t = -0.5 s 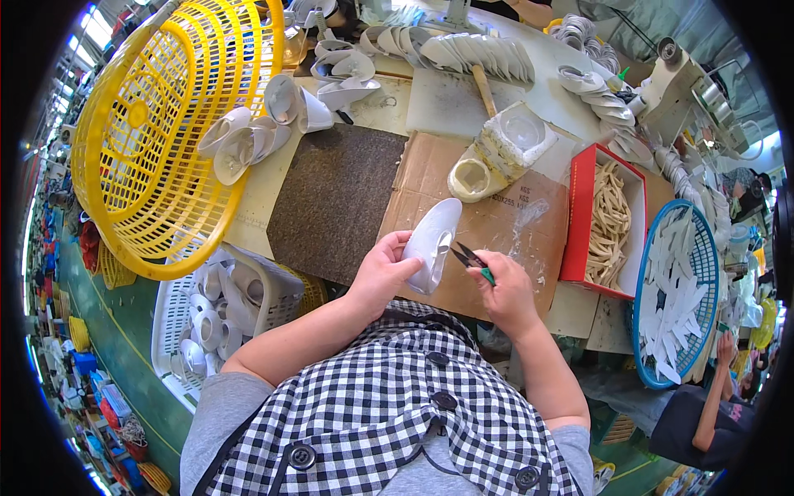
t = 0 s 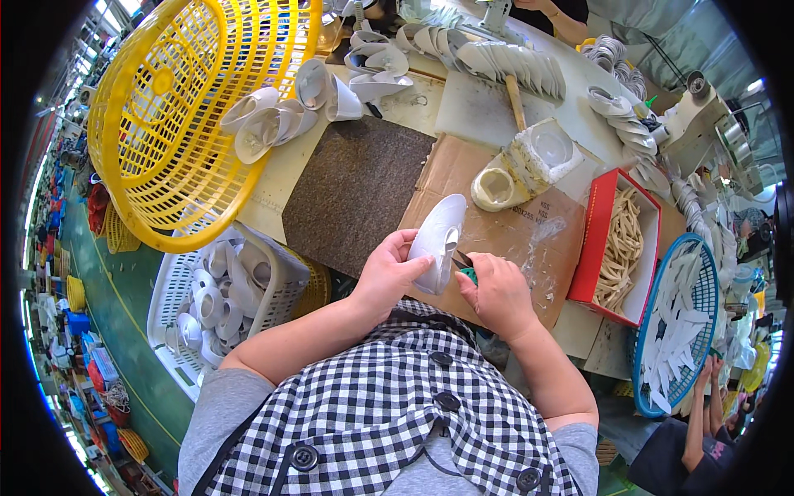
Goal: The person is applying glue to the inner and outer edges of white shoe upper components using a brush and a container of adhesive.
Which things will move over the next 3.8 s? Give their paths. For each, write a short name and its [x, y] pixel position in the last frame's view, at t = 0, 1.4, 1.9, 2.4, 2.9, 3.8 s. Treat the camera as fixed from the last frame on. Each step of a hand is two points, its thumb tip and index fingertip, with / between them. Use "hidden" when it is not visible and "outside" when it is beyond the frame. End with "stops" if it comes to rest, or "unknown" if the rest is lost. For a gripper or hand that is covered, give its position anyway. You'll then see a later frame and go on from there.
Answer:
white shoe upper piece: [435, 243] [449, 249] [418, 238] [450, 248] [433, 258] [394, 259]
green-handled snips: [466, 268] [466, 284] [569, 313] [570, 314] [463, 277] [542, 265]
left hand: [431, 257]/[427, 236] [432, 270]/[432, 242] [409, 257]/[409, 233] [429, 254]/[439, 241] [416, 282]/[421, 257] [375, 274]/[385, 252]
right hand: [457, 280]/[472, 258] [462, 289]/[469, 275] [560, 316]/[571, 306] [557, 311]/[567, 304] [452, 273]/[455, 263] [532, 261]/[535, 263]

